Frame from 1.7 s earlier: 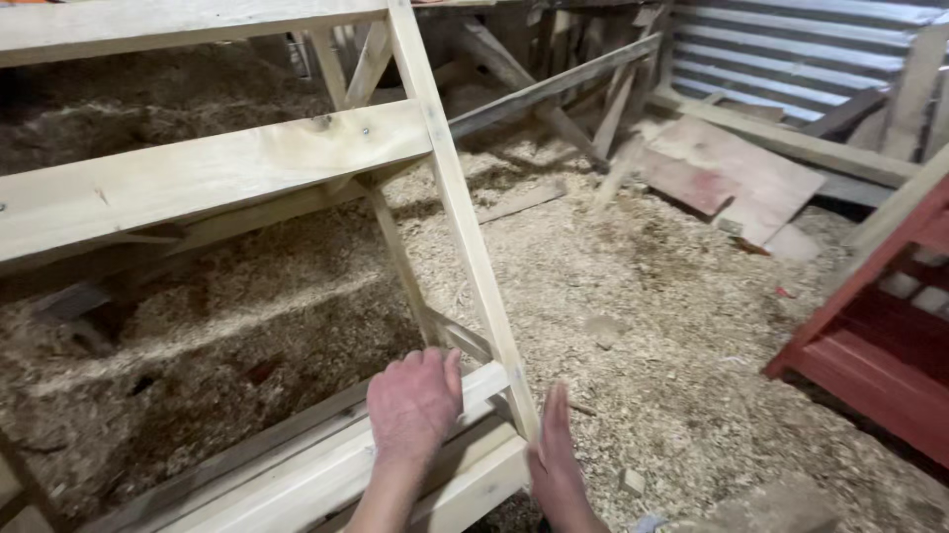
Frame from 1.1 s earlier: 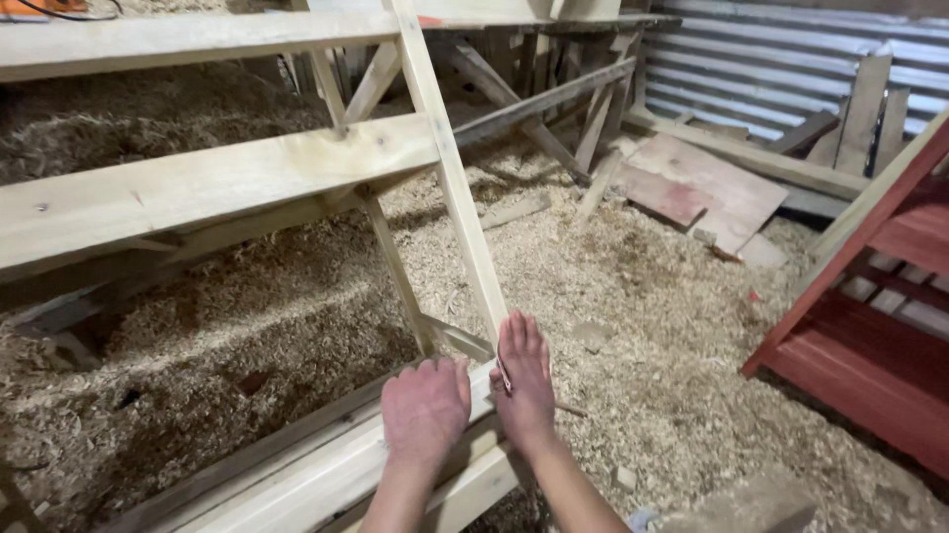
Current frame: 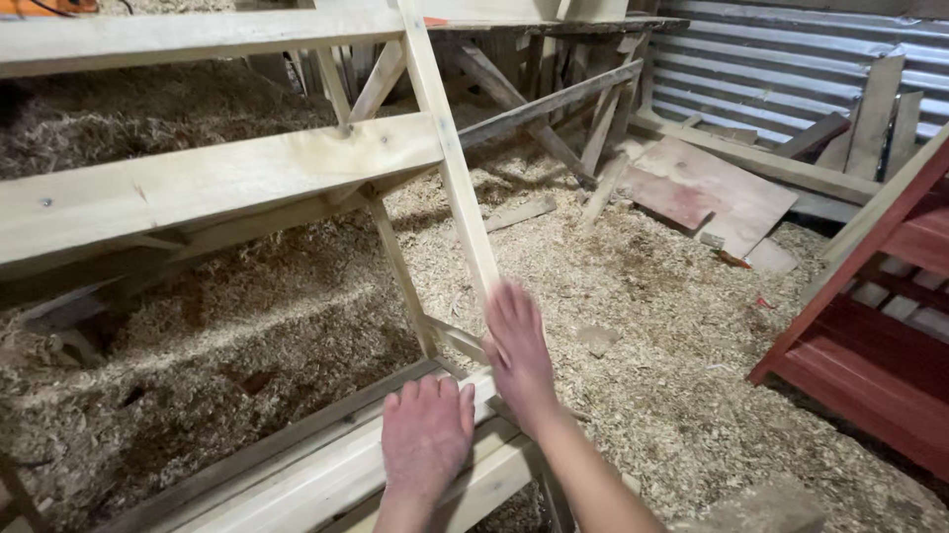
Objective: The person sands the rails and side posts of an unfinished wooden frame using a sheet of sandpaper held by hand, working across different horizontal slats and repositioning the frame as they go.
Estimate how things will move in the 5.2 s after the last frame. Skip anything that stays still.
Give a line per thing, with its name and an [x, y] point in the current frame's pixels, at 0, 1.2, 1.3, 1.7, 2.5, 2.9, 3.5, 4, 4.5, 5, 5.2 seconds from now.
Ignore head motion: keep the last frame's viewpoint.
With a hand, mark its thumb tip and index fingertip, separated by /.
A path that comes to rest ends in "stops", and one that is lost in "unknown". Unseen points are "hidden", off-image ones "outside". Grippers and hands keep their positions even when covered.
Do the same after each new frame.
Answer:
reddish sandpaper sheet: [507, 335] outside outside [560, 531] [557, 513] outside outside outside outside [548, 478] [562, 510]
left hand: [470, 391]/[448, 399] [468, 400]/[443, 404] [468, 399]/[442, 400] [468, 405]/[441, 404] [460, 421]/[434, 397] [486, 525]/[495, 466] [470, 521]/[496, 463] outside/[496, 465] outside/[495, 468] outside/[494, 469] outside/[496, 468]
right hand: [485, 334]/[487, 291] [551, 507]/[573, 470] [523, 519]/[532, 493] outside/[612, 523] [558, 518]/[550, 475] [565, 529]/[559, 483] outside/[571, 522] outside/[562, 495] outside/[557, 516] [537, 482]/[542, 441] [542, 506]/[544, 466]

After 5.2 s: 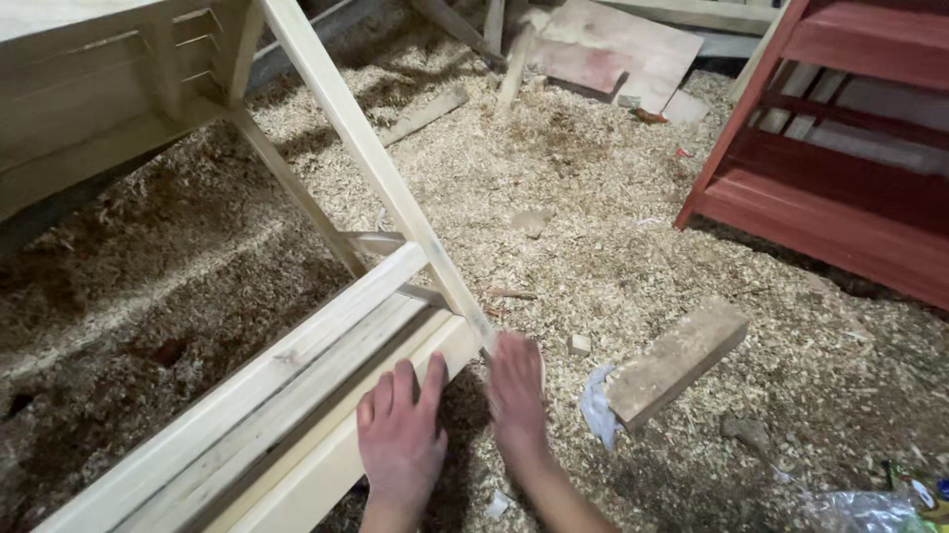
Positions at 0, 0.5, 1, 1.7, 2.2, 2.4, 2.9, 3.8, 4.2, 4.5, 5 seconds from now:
reddish sandpaper sheet: [515, 376] [411, 203] [361, 160] outside outside outside outside [265, 31] [260, 25] outside outside
left hand: [433, 431]/[436, 353] [427, 394]/[419, 350] [323, 316]/[305, 350] [17, 91]/outside outside outside outside outside outside outside outside
right hand: [496, 378]/[488, 341] [398, 215]/[387, 164] [354, 179]/[334, 131] outside outside outside outside [265, 29]/outside [264, 32]/outside outside outside

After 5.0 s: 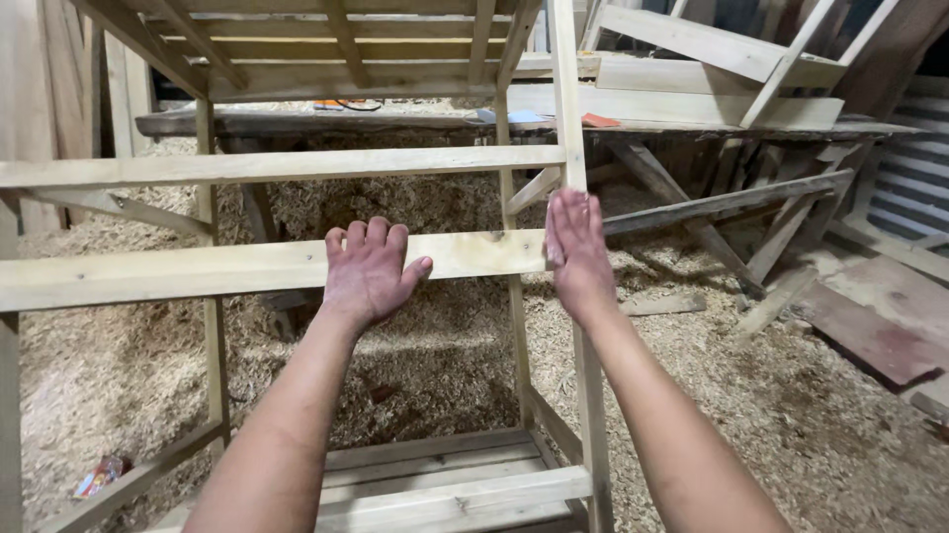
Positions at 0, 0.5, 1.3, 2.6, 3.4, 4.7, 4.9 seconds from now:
reddish sandpaper sheet: [564, 232] [579, 261] [576, 220] [583, 298] [414, 252] [373, 254] [403, 251]
left hand: [425, 262]/[398, 238] [430, 264]/[402, 236] [321, 294]/[262, 225] [372, 316]/[319, 229] [259, 298]/[237, 229] [237, 325]/[217, 239] [201, 310]/[209, 230]
right hand: [562, 237]/[557, 188] [578, 261]/[572, 214] [561, 230]/[574, 182] [589, 318]/[570, 262] [376, 244]/[363, 241] [343, 252]/[350, 273] [383, 245]/[365, 240]

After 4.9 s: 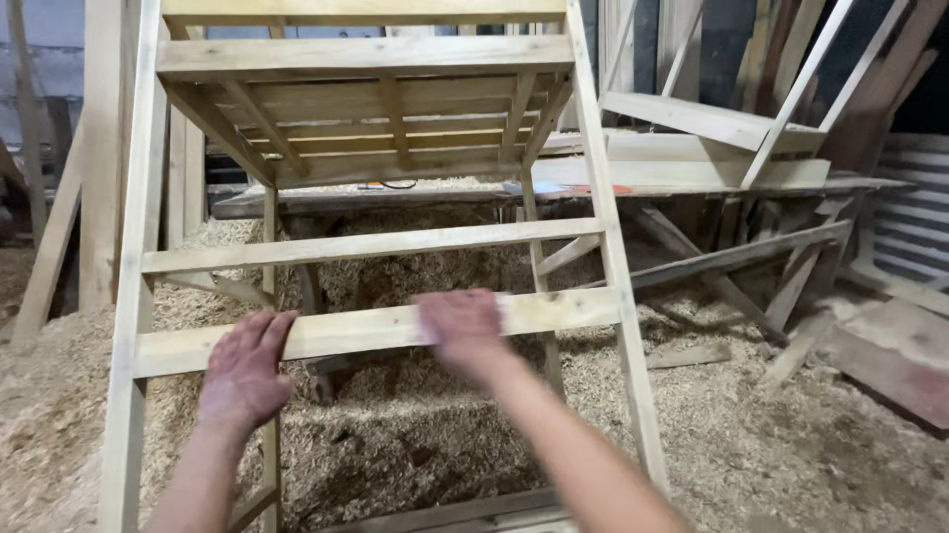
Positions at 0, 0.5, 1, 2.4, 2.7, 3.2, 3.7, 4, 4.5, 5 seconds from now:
reddish sandpaper sheet: [460, 317] [569, 304] [402, 323] [255, 339] [357, 328] [245, 341] [277, 339] [416, 324] [202, 347] [464, 321]
left hand: [281, 379]/[290, 307] [279, 370]/[279, 313] [276, 381]/[277, 309] [188, 423]/[153, 413] [192, 419]/[162, 421] [190, 418]/[158, 419] [193, 419]/[165, 418] [194, 416]/[161, 414] [191, 427]/[161, 423] [192, 419]/[155, 424]
right hand: [443, 313]/[425, 309] [526, 312]/[532, 287] [359, 334]/[363, 320] [224, 347]/[226, 353] [343, 337]/[318, 329] [219, 344]/[208, 348] [252, 357]/[263, 349] [386, 318]/[384, 336] [162, 312]/[165, 307] [440, 336]/[425, 301]

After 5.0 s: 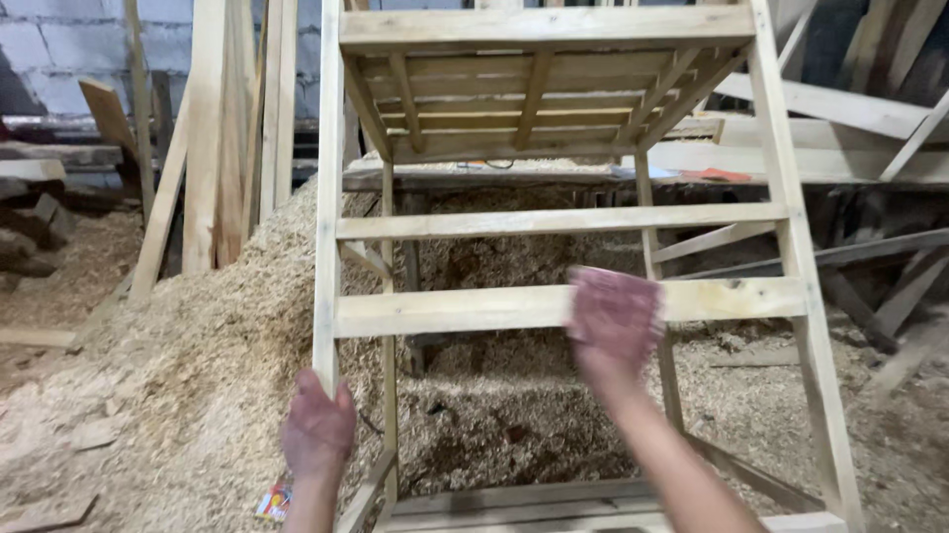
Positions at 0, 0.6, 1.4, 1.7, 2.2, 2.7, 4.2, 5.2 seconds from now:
reddish sandpaper sheet: [615, 303] [610, 296] [752, 289] [593, 323] [577, 394] [523, 327] [605, 316] [707, 311]
left hand: [344, 381]/[311, 383] [343, 380]/[317, 383] [333, 382]/[302, 383] [366, 388]/[302, 371] [555, 402]/[573, 361] [527, 342]/[559, 323] [615, 349]/[662, 340] [700, 336]/[743, 304]
right hand: [588, 317]/[573, 280] [556, 315]/[554, 282] [705, 285]/[691, 263] [572, 342]/[561, 314] [581, 389]/[587, 368] [760, 339]/[800, 266] [755, 341]/[766, 297] [759, 335]/[776, 292]

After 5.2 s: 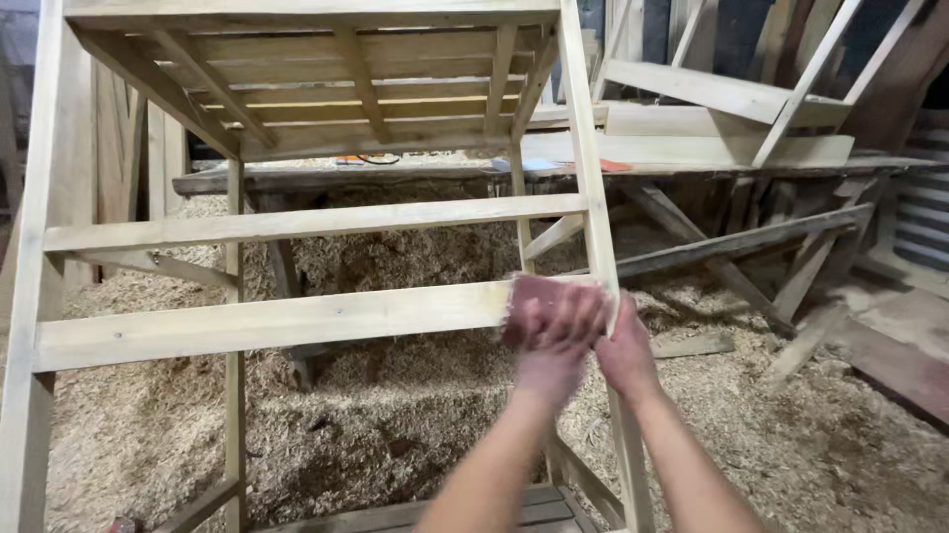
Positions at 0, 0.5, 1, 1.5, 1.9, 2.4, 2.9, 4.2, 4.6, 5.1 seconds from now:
reddish sandpaper sheet: [552, 311] [119, 360] [218, 338] [235, 344] [212, 356] [198, 350] [101, 368] [414, 392] [446, 333] [286, 360]
left hand: [547, 337]/[583, 302] [191, 366]/[189, 315] [238, 344]/[204, 310] [252, 359]/[207, 319] [221, 335]/[147, 342] [262, 322]/[209, 306] [163, 338]/[101, 323] [430, 422]/[448, 392] [421, 343]/[475, 338] [314, 393]/[325, 352]
right hand: [598, 334]/[616, 288] [605, 339]/[634, 271] [511, 339]/[536, 258] [450, 326]/[466, 277] [448, 329]/[464, 279] [447, 327]/[462, 279] [472, 322]/[465, 277] [571, 316]/[563, 275] [577, 311]/[566, 274] [575, 310]/[575, 271]

